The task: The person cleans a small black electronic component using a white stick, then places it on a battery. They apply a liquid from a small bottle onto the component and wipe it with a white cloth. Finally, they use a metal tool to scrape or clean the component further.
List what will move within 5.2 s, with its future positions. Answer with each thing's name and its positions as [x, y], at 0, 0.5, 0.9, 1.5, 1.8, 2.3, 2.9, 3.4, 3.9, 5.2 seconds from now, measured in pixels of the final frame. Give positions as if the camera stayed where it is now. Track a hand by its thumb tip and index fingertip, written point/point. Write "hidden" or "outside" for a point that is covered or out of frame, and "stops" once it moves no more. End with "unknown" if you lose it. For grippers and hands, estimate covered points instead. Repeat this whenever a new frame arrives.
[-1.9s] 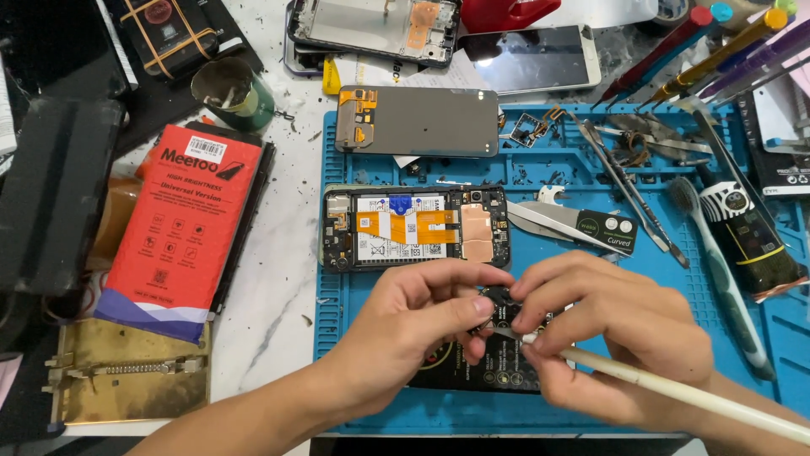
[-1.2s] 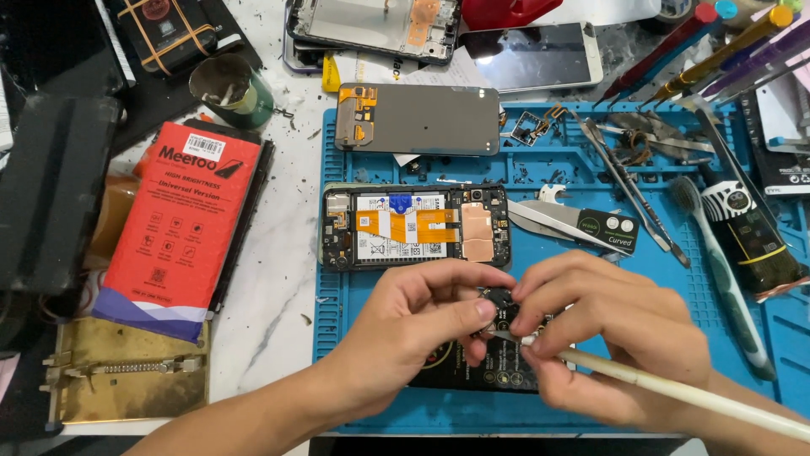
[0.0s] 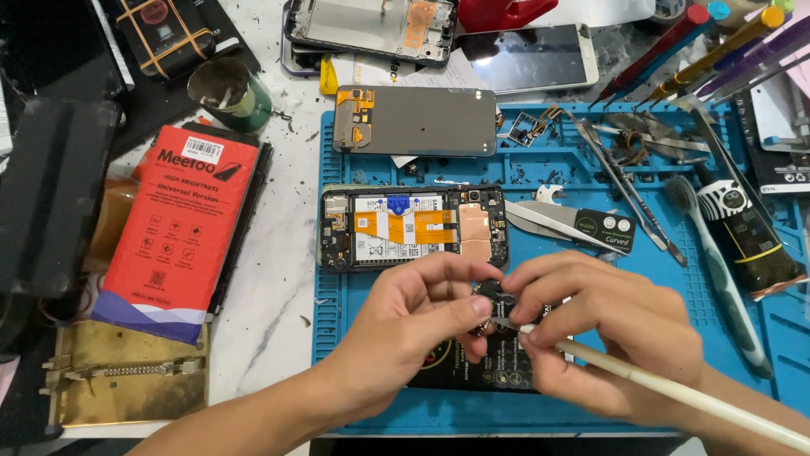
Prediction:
white-handled craft knife: [653, 381] [645, 387] [648, 387] [645, 385] [645, 391] [645, 386] [647, 386] [648, 386] [647, 387] [624, 384]
left hand: [488, 304]/[502, 279] [488, 306]/[504, 280] [490, 308]/[504, 283] [492, 310]/[509, 284] [491, 310]/[505, 284] [491, 311]/[508, 283] [490, 306]/[503, 282] [494, 313]/[513, 287] [493, 313]/[512, 287] [491, 308]/[486, 275]

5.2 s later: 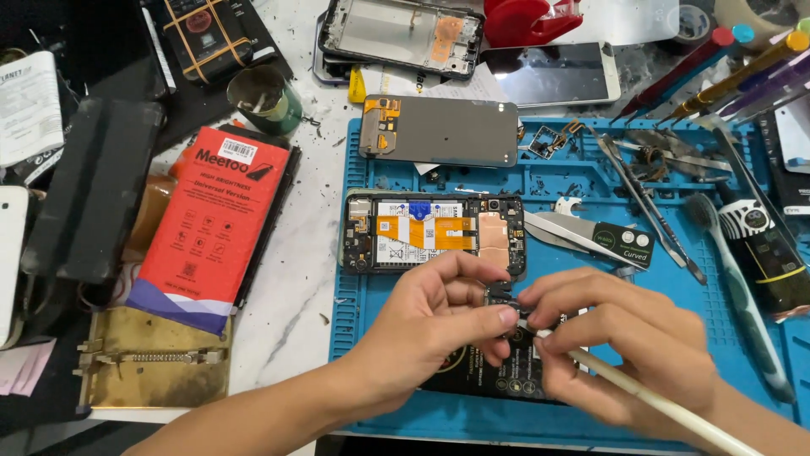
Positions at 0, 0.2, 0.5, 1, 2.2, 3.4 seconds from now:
small black electronic component: [510, 305] [506, 300] [478, 275] [517, 314] [474, 275] hidden
white-handled craft knife: [643, 394] [636, 395] [638, 383] [633, 399] [654, 345] hidden
left hand: [511, 315]/[506, 283] [509, 307]/[493, 278] [495, 286]/[506, 266] [517, 310]/[513, 312] [500, 296]/[493, 265] [462, 313]/[464, 290]
right hand: [541, 341]/[552, 349] [537, 340]/[550, 344] [545, 320]/[561, 328] [538, 342]/[548, 339] [552, 301]/[565, 301] outside

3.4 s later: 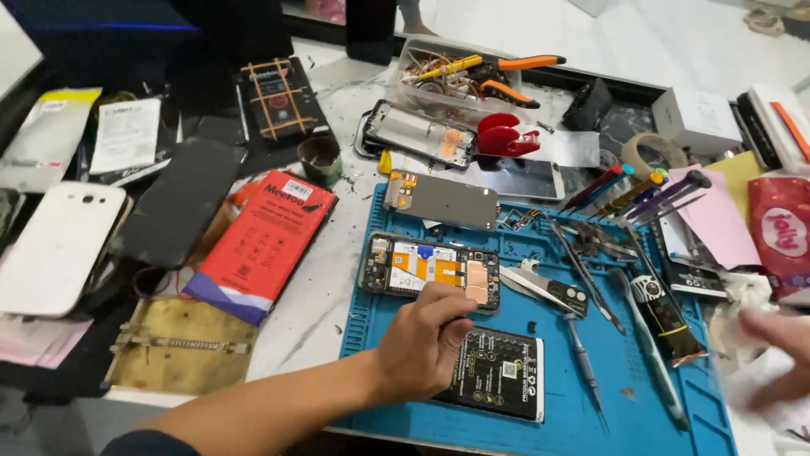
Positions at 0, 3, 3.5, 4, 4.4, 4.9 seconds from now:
small black electronic component: hidden [471, 322] [468, 322] [465, 322] [465, 331] [466, 338]
left hand: [467, 323]/[471, 303] [451, 328]/[468, 321] [452, 313]/[452, 300] [464, 329]/[460, 315] [464, 342]/[458, 326] [461, 343]/[462, 335]

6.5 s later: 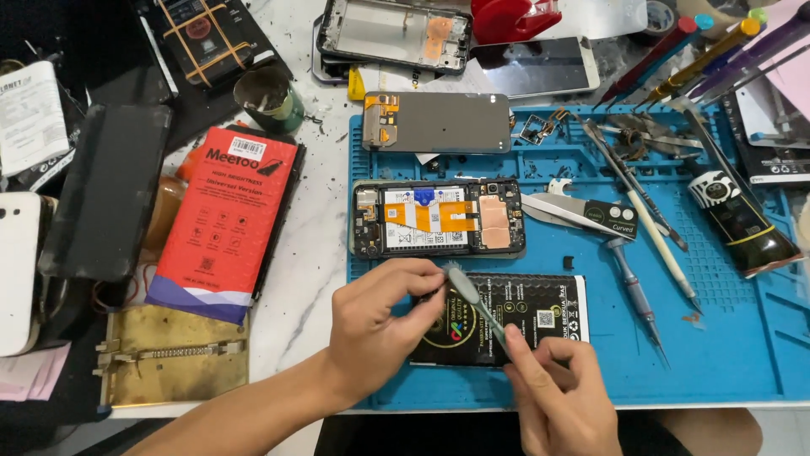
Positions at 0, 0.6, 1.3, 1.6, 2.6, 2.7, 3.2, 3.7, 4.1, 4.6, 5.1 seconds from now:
small black electronic component: [444, 281] [447, 279] [463, 300] [467, 287] [527, 328] [525, 329] [525, 332] [524, 330] [524, 334] [514, 315] [502, 306]
green and white toothbrush: [506, 345] [511, 340] [675, 248] stops
small clear squeeze bottle with needle tip: outside outside outside outside [646, 269] [642, 268] [646, 271] [652, 270] [656, 271] [780, 240] outside
left hand: [442, 288]/[438, 287] [445, 288]/[442, 288] [461, 304]/[448, 310] [462, 298]/[462, 282] [514, 341]/[515, 328] [515, 343]/[513, 333] [517, 343]/[515, 330] [519, 343]/[517, 330] [518, 344]/[517, 331] [508, 324]/[510, 311] [498, 317]/[498, 300]
right hand: [514, 372]/[513, 326] [525, 375]/[518, 326] [738, 272]/[758, 260] outside [641, 294]/[653, 238] [637, 291]/[649, 238] [644, 287]/[651, 246] [647, 291]/[655, 248] [649, 295]/[655, 249] [726, 273]/[784, 201] outside

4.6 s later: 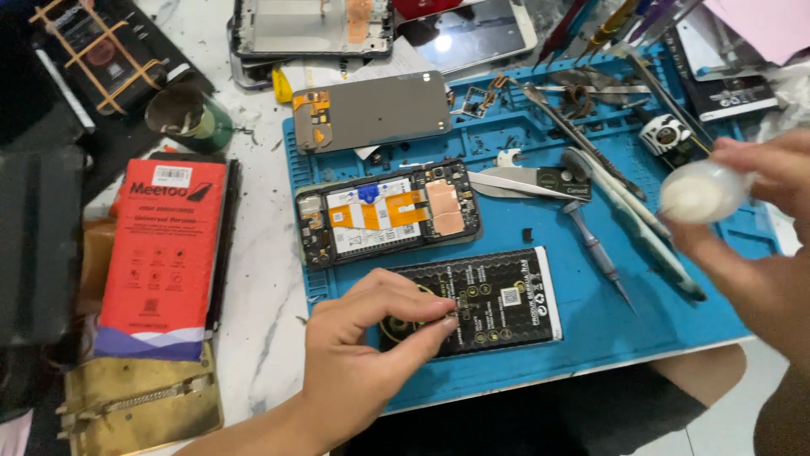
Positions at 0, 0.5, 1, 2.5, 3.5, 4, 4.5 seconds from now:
small black electronic component: [456, 310] [453, 299] [455, 301] [444, 298] [425, 290] [427, 291] [436, 297]
green and white toothbrush: [637, 225] [637, 225] [637, 225] [526, 350] [560, 320] [574, 303] [623, 264]
small clear squeeze bottle with needle tip: [705, 193] outside [788, 147] [788, 147] [788, 147] hidden hidden
left hand: [453, 321]/[450, 308] [451, 310]/[449, 293] [450, 307]/[446, 297] [440, 298]/[445, 296] [421, 291]/[418, 299] [424, 293]/[418, 302] [434, 300]/[424, 313]
right hand: [674, 226]/[717, 146] [806, 137]/outside outside [552, 388]/[534, 346] [583, 346]/[566, 317] [600, 335]/[587, 305] [634, 303]/[642, 269]

